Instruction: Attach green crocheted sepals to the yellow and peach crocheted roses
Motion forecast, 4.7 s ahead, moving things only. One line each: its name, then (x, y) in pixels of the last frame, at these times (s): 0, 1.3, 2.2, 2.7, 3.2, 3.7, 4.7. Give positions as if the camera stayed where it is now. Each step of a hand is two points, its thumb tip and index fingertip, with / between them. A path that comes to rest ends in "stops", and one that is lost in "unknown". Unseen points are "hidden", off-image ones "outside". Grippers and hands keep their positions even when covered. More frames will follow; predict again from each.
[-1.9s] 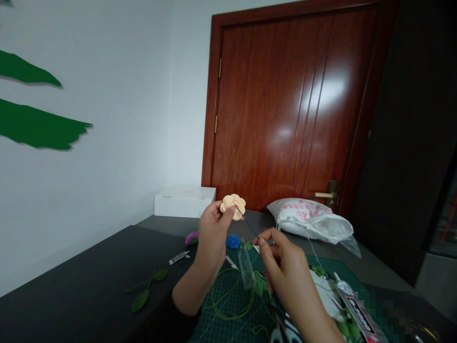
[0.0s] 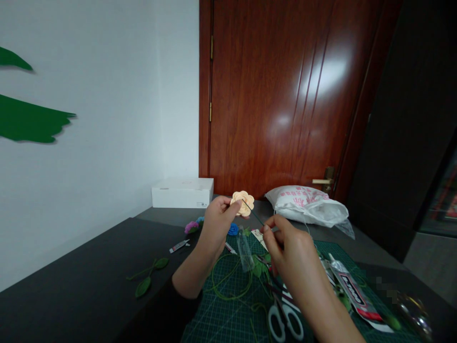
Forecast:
peach crocheted rose: (243, 203) (245, 208) (231, 192) (229, 190) (230, 190) (235, 187) (237, 214)
thin green wire stem: (258, 218) (263, 217) (245, 209) (247, 207) (246, 209) (251, 210) (259, 221)
left hand: (243, 200)/(240, 204) (245, 207)/(239, 206) (226, 199)/(232, 188) (226, 200)/(229, 189) (227, 201)/(229, 189) (231, 198)/(232, 185) (236, 219)/(239, 200)
right hand: (266, 229)/(263, 238) (277, 225)/(272, 232) (255, 214)/(248, 225) (257, 215)/(250, 226) (256, 223)/(252, 227) (255, 217)/(252, 225) (257, 217)/(255, 225)

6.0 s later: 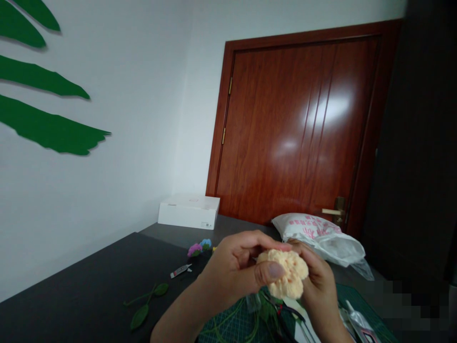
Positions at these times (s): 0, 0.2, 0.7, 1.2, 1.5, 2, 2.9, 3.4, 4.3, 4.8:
peach crocheted rose: (284, 272) (272, 250) (277, 255) (276, 254) (280, 258) (275, 252) (272, 247) (275, 252) (274, 259) (275, 265)
thin green wire stem: hidden hidden hidden hidden hidden (262, 233) (280, 248) (275, 254) (272, 260) (277, 262)
left hand: (283, 272)/(292, 254) (278, 259)/(283, 232) (276, 257)/(270, 246) (282, 262)/(273, 248) (291, 270)/(284, 255) (280, 250)/(273, 241) (273, 245)/(275, 245) (269, 254)/(279, 250) (266, 240)/(269, 243) (281, 269)/(274, 272)
right hand: (285, 257)/(286, 270) (280, 254)/(281, 274) (291, 255)/(287, 267) (297, 255)/(291, 264) (278, 260)/(273, 260) (276, 253)/(284, 263) (269, 258)/(274, 230) (274, 265)/(272, 235) (275, 273)/(270, 241) (278, 276)/(267, 239)

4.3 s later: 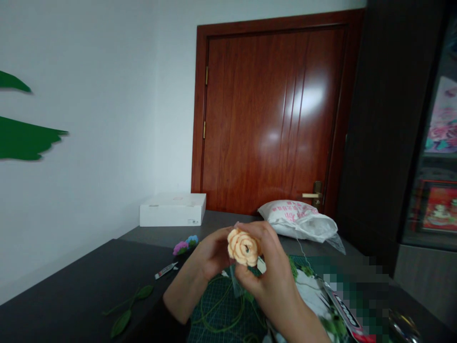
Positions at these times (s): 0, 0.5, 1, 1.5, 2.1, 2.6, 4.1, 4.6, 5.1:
peach crocheted rose: (243, 248) (243, 253) (241, 261) (241, 261) (246, 258) (238, 244) (245, 248) stops
left hand: (240, 231)/(244, 232) (252, 255)/(246, 260) (248, 248)/(238, 255) (250, 247)/(239, 255) (250, 240)/(247, 248) (244, 237)/(238, 242) (255, 248)/(242, 252) (254, 244)/(239, 250) (257, 247)/(243, 251)
right hand: (246, 260)/(237, 231) (248, 263)/(234, 230) (244, 266)/(230, 240) (244, 267)/(230, 239) (248, 262)/(234, 230) (245, 263)/(247, 234) (259, 249)/(256, 258) (259, 249)/(256, 249) (259, 249)/(255, 248)

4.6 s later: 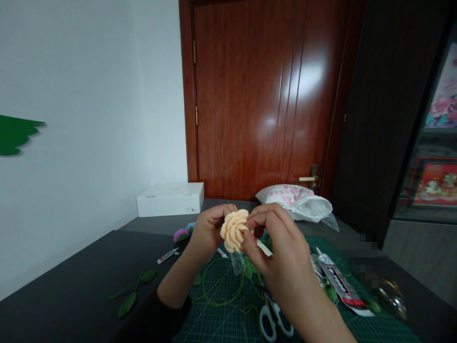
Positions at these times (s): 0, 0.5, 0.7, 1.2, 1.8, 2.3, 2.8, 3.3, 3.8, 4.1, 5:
peach crocheted rose: (235, 231) (237, 230) (236, 228) (238, 226) (245, 230) (243, 221) (258, 201) (275, 195) (269, 196) (272, 192) (287, 194)
thin green wire stem: hidden hidden hidden hidden hidden hidden (247, 217) (263, 212) (261, 217) (265, 214) (266, 207)
green crocheted sepal: hidden hidden hidden hidden hidden hidden hidden hidden (238, 234) (238, 233) (240, 224)
left hand: (247, 226)/(231, 232) (250, 229)/(235, 233) (248, 225)/(235, 231) (249, 225)/(237, 230) (246, 224)/(237, 231) (243, 222)/(238, 225) (245, 227)/(239, 233) (240, 267)/(243, 263) (240, 238)/(239, 231) (254, 232)/(252, 226) (242, 223)/(239, 219)
right hand: (251, 230)/(247, 230) (252, 231)/(247, 230) (251, 229)/(245, 227) (253, 226)/(248, 228) (246, 235)/(239, 219) (237, 232)/(240, 204) (239, 217)/(244, 220) (258, 208)/(266, 213) (257, 211)/(265, 215) (260, 208)/(269, 213) (259, 201)/(258, 210)

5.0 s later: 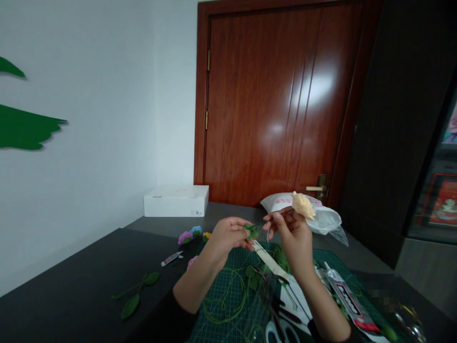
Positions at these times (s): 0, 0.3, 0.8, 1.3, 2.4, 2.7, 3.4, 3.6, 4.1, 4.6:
peach crocheted rose: (303, 205) (306, 198) (256, 204) (259, 203) (266, 201) (266, 201) (265, 200) (267, 200) (294, 196) (327, 209)
thin green wire stem: (281, 216) (282, 216) (261, 226) (263, 224) (269, 224) (269, 224) (268, 235) (267, 234) (278, 223) (293, 217)
left hand: (255, 231)/(251, 227) (248, 227)/(245, 223) (250, 224)/(247, 223) (247, 229)/(252, 231) (240, 223)/(244, 232) (239, 225)/(241, 224) (254, 226)/(250, 230) (256, 229)/(254, 233) (253, 225)/(250, 229) (252, 223)/(252, 226)
right hand: (275, 210)/(272, 219) (283, 209)/(284, 218) (252, 224)/(258, 234) (256, 221)/(260, 235) (261, 220)/(265, 234) (259, 221)/(264, 233) (257, 222)/(260, 233) (258, 222)/(259, 232) (280, 211)/(273, 222) (300, 211)/(286, 221)

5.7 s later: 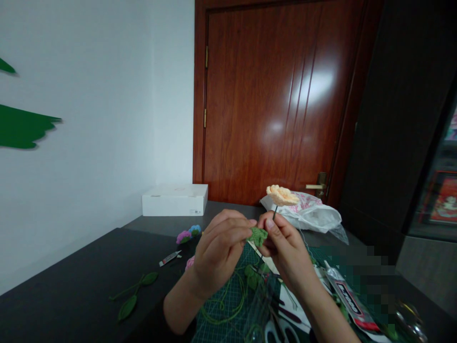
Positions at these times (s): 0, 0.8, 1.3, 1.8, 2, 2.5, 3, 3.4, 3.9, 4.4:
peach crocheted rose: (282, 195) (269, 200) (337, 209) (350, 221) (349, 237) (346, 260) (325, 266) (322, 244) (291, 193) (283, 186)
thin green wire stem: (272, 225) (268, 232) (298, 216) (303, 220) (303, 229) (298, 238) (284, 240) (282, 230) (266, 210) (263, 209)
green crocheted sepal: (258, 235) (252, 228) (250, 224) (247, 222) (246, 222) (248, 217) (257, 220) (258, 223) (250, 219) (252, 221)
left hand: (246, 235)/(261, 235) (256, 230)/(255, 235) (254, 228)/(252, 228) (251, 225)/(249, 227) (251, 223)/(249, 226) (251, 222)/(246, 221) (255, 225)/(251, 220) (252, 225)/(261, 222) (249, 221)/(248, 231) (252, 218)/(248, 228)
right hand: (265, 219)/(261, 231) (259, 220)/(256, 231) (304, 211)/(286, 223) (300, 216)/(283, 227) (290, 223)/(276, 233) (276, 231)/(270, 230) (267, 233)/(260, 236) (270, 225)/(261, 227) (257, 221)/(259, 216) (260, 227)/(254, 228)

